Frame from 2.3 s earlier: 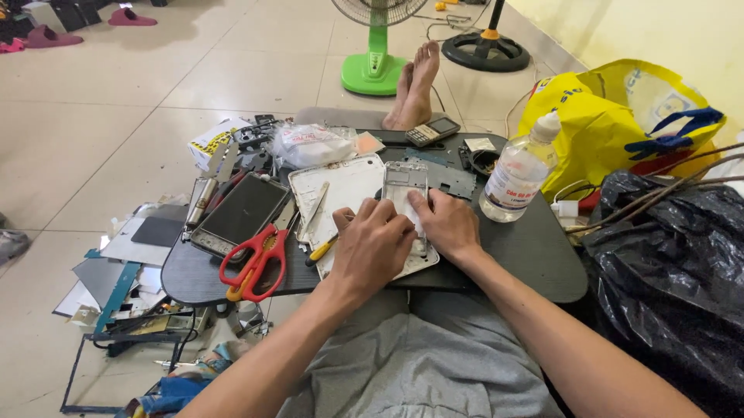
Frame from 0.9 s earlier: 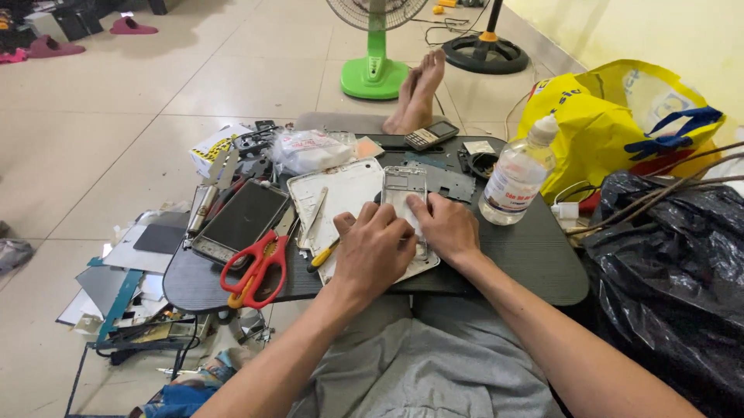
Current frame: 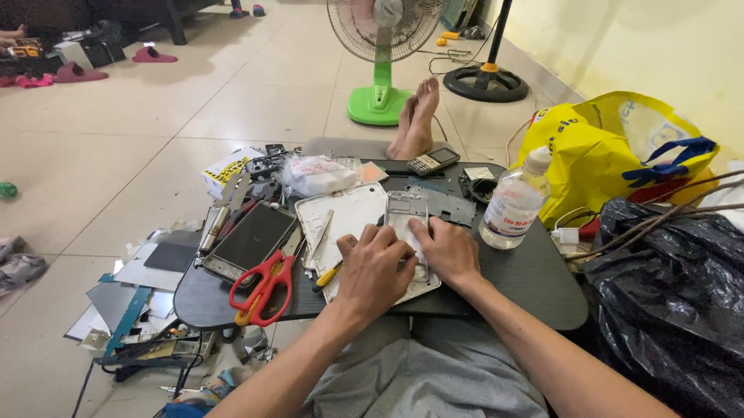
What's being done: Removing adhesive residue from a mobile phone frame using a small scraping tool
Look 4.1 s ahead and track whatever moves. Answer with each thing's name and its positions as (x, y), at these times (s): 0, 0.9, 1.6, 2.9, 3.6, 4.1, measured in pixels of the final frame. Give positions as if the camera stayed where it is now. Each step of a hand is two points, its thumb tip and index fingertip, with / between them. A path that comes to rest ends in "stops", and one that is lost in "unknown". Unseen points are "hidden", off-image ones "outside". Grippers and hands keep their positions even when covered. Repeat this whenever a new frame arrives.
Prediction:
silver phone frame: (407, 233) (405, 232) (436, 215) (417, 227) (408, 231) (411, 230)
thin metal scraping tool: hidden (382, 252) (388, 223) (385, 242) (367, 242) (372, 246)
left hand: (415, 257)/(406, 257) (416, 262)/(408, 262) (426, 238)/(414, 234) (412, 248)/(403, 240) (402, 242)/(391, 240) (408, 249)/(398, 245)
right hand: (410, 223)/(429, 246) (410, 224)/(428, 245) (441, 210)/(457, 233) (420, 220)/(433, 218) (410, 224)/(425, 226) (412, 224)/(426, 227)

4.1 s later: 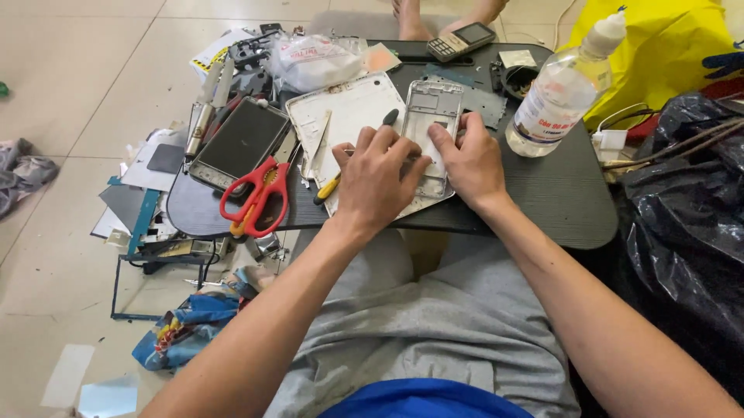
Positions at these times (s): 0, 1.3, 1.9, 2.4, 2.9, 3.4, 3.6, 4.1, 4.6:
thin metal scraping tool: (381, 157) (372, 167) (388, 186) (377, 183) (384, 183) (369, 180) (368, 178) (394, 170) (395, 166)
left hand: (427, 159)/(413, 155) (417, 167)/(407, 167) (437, 174)/(425, 175) (425, 173)/(410, 177) (433, 176)/(419, 177) (418, 172)/(403, 174) (416, 173)/(402, 172) (434, 168)/(416, 168) (432, 170)/(418, 168)

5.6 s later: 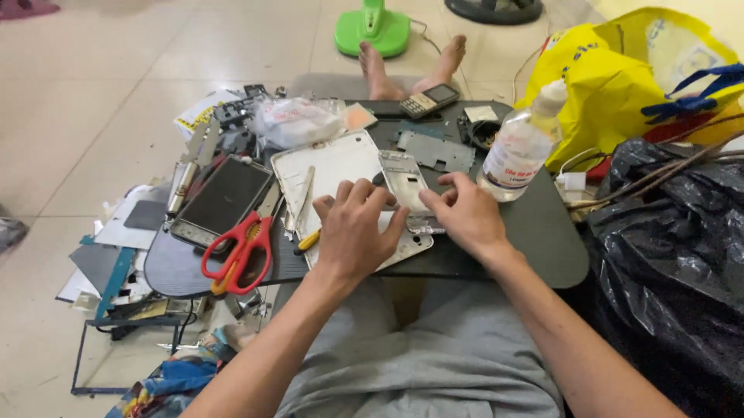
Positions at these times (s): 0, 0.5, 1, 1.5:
silver phone frame: (408, 189) (414, 193) (414, 184) (424, 188)
right hand: (421, 196)/(439, 189) (415, 197)/(440, 207) (413, 192)/(431, 210) (422, 195)/(447, 183)

